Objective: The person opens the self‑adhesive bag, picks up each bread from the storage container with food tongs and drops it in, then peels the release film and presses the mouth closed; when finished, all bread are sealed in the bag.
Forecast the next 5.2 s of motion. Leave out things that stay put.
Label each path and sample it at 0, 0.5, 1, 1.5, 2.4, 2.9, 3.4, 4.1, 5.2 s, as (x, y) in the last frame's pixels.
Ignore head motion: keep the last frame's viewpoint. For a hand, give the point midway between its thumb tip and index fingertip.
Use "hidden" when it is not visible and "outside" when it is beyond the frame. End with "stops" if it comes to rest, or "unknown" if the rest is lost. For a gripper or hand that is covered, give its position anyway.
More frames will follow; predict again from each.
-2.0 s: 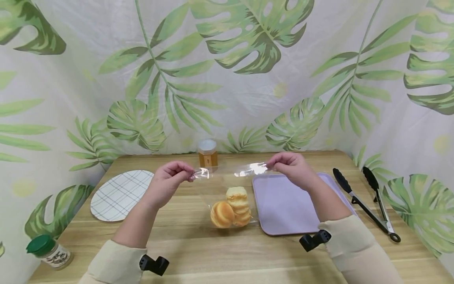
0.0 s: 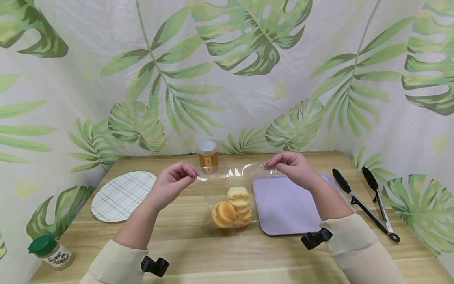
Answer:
left hand: (188, 177) (190, 176) (189, 176) (191, 175) (200, 171) (203, 174) (200, 174) (196, 174) (201, 181)
right hand: (263, 165) (263, 166) (263, 165) (261, 165) (257, 161) (215, 168) (229, 175) (250, 171) (237, 185)

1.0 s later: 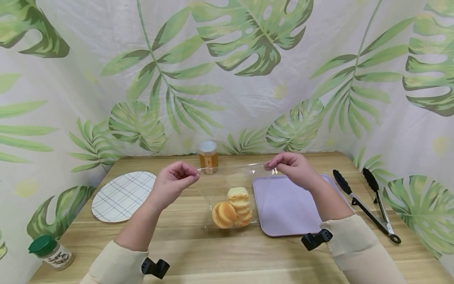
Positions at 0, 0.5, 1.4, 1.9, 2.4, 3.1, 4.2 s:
left hand: (190, 176) (192, 175) (200, 172) (203, 174) (201, 175) (197, 174) (202, 181)
right hand: (264, 166) (262, 166) (258, 162) (216, 169) (229, 176) (251, 172) (237, 186)

